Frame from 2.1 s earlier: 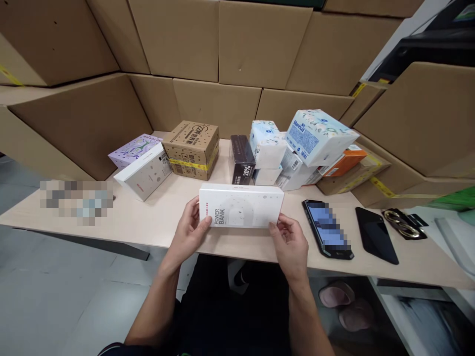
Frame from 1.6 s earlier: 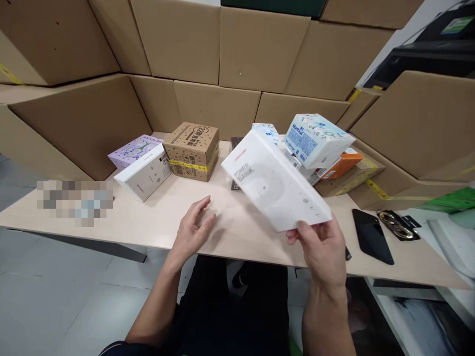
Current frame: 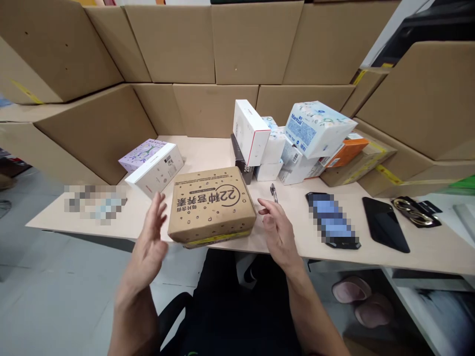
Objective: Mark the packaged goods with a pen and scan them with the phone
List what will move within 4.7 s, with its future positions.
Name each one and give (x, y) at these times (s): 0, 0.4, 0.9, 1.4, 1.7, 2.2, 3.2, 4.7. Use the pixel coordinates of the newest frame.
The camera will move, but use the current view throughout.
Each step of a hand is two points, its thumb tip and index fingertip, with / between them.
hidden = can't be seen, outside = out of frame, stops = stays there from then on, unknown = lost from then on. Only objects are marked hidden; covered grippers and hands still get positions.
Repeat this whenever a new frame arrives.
brown cardboard box with yellow tape: (212, 206) (241, 214) (250, 209) (252, 225) (252, 208) (249, 208) (243, 209) (242, 206)
black and clear pen: (274, 194) hidden hidden hidden hidden hidden hidden (295, 167)
left hand: (165, 236)/(159, 193) (198, 255)/(193, 215) (202, 222)/(212, 206) (193, 228)/(206, 215) (198, 224)/(205, 215) (200, 215)/(204, 215) (180, 229)/(196, 228) (286, 239)/(266, 205)
right hand: (264, 214)/(256, 201) (299, 240)/(277, 216) (295, 233)/(281, 216) (306, 234)/(285, 215) (295, 227)/(282, 213) (290, 225)/(278, 212) (290, 207)/(288, 203) (273, 173)/(273, 180)

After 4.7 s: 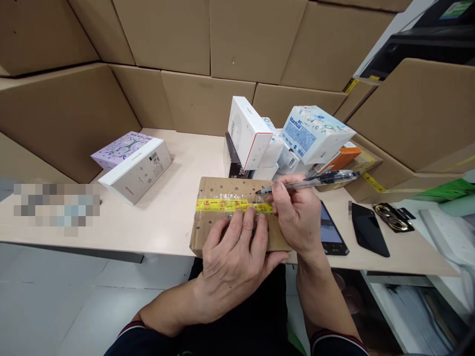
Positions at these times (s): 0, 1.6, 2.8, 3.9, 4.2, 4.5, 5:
brown cardboard box with yellow tape: (237, 214) (240, 208) (240, 209) (226, 206) stops
rugged black scanner phone: (332, 231) (332, 231) (309, 220) (276, 216) stops
left hand: (287, 255)/(267, 217) (287, 240)/(266, 208) (267, 234)/(264, 211) (247, 225)/(250, 199) (247, 224)/(249, 199) (247, 225)/(248, 198) (248, 224)/(245, 198)
right hand: (277, 182)/(275, 190) (274, 213)/(276, 213) (300, 249)/(340, 220) (266, 237)/(301, 206) (267, 237)/(300, 205) (266, 236)/(304, 205) (267, 236)/(305, 205)

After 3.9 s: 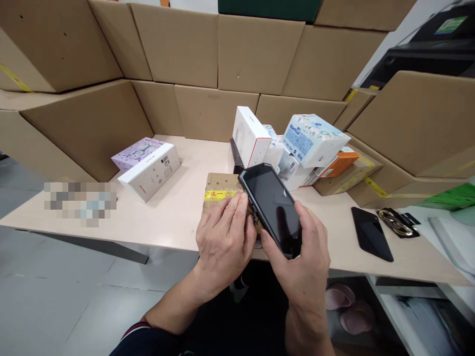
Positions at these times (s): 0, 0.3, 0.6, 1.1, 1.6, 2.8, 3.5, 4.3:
brown cardboard box with yellow tape: (229, 203) (228, 202) (229, 202) (228, 202) (231, 203) (241, 208) (215, 202) (210, 160)
rugged black scanner phone: (273, 211) (272, 211) (273, 211) (274, 210) (280, 212) hidden (331, 233) (331, 233)
left hand: (247, 219)/(250, 195) (247, 218)/(249, 195) (247, 218)/(248, 194) (248, 218)/(246, 194) (248, 219)/(245, 194) (206, 233)/(223, 178) (179, 208)/(166, 182) (184, 179)/(172, 159)
right hand: (265, 230)/(295, 201) (265, 230)/(294, 200) (265, 229)/(298, 200) (265, 230)/(298, 200) (271, 232)/(308, 202) unknown

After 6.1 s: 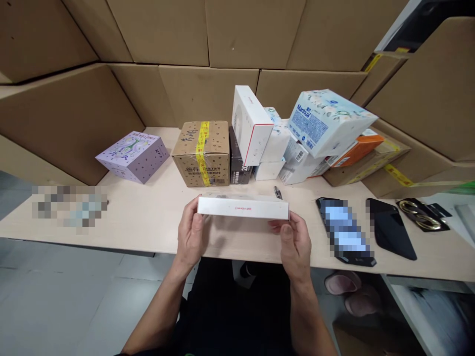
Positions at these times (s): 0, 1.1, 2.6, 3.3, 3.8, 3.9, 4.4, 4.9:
white power bank box: (243, 209) (244, 219) (245, 219) (248, 217) (248, 218) (248, 219) (249, 219) (238, 223)
black and clear pen: (278, 193) (291, 196) (276, 211) (293, 220) (305, 227) stops
rugged black scanner phone: (345, 230) (345, 230) (345, 230) (345, 230) (343, 230) (342, 229) (338, 225) (265, 217)
left hand: (197, 213)/(202, 197) (215, 221)/(220, 211) (247, 233)/(248, 219) (241, 230)/(243, 222) (241, 230)/(244, 223) (243, 230)/(247, 225) (250, 230)/(255, 226) (241, 227)/(239, 203)
right hand: (282, 225)/(283, 208) (288, 201)/(292, 209) (260, 204)/(258, 207) (298, 222)/(286, 203) (329, 236)/(369, 226) (330, 240)/(370, 231) (325, 236)/(360, 224) (259, 234)/(283, 215)

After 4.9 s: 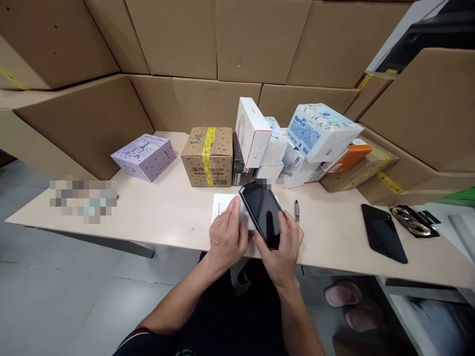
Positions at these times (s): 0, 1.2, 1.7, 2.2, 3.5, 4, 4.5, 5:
rugged black scanner phone: (263, 214) (264, 214) (265, 215) (266, 216) (342, 231) (344, 230) (348, 235) (348, 235)
left hand: (241, 222)/(240, 199) (248, 227)/(248, 202) (247, 226)/(248, 204) (249, 226)/(248, 204) (249, 228)/(253, 210) (248, 231)/(254, 214) (234, 228)/(233, 198) (203, 206)/(209, 203)
right hand: (257, 230)/(279, 211) (260, 232)/(279, 212) (260, 232)/(280, 213) (260, 232)/(281, 212) (328, 238)/(358, 232) (329, 236)/(354, 231) (288, 237)/(294, 224) (265, 235)/(277, 208)

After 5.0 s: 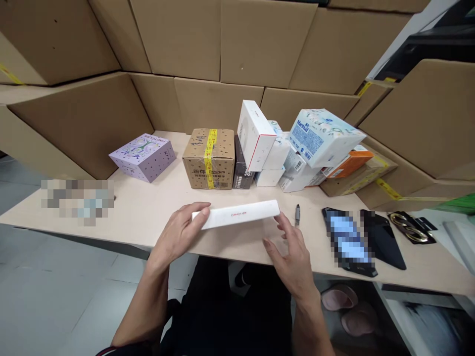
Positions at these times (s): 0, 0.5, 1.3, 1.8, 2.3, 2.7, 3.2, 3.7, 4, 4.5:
white power bank box: (237, 214) (170, 234) (182, 158) stops
purple patterned box: (144, 157) (144, 157) (144, 157) (144, 164) (171, 212) (245, 214) (252, 213) (260, 206) (260, 211) (261, 215)
left hand: (205, 210)/(210, 206) (152, 232)/(142, 225) (160, 164)/(145, 153) (154, 174)/(131, 160) (162, 253)/(143, 209) (229, 241)/(217, 194) (224, 227)/(220, 196) (226, 221)/(230, 199) (222, 229)/(226, 203) (214, 225)/(221, 207)
right hand: (267, 240)/(280, 213) (254, 235)/(260, 212) (258, 235)/(256, 224) (258, 236)/(255, 226) (265, 233)/(263, 221) (284, 231)/(275, 218) (278, 240)/(281, 222) (288, 234)/(288, 213) (291, 245)/(293, 220) (290, 238)/(290, 219)

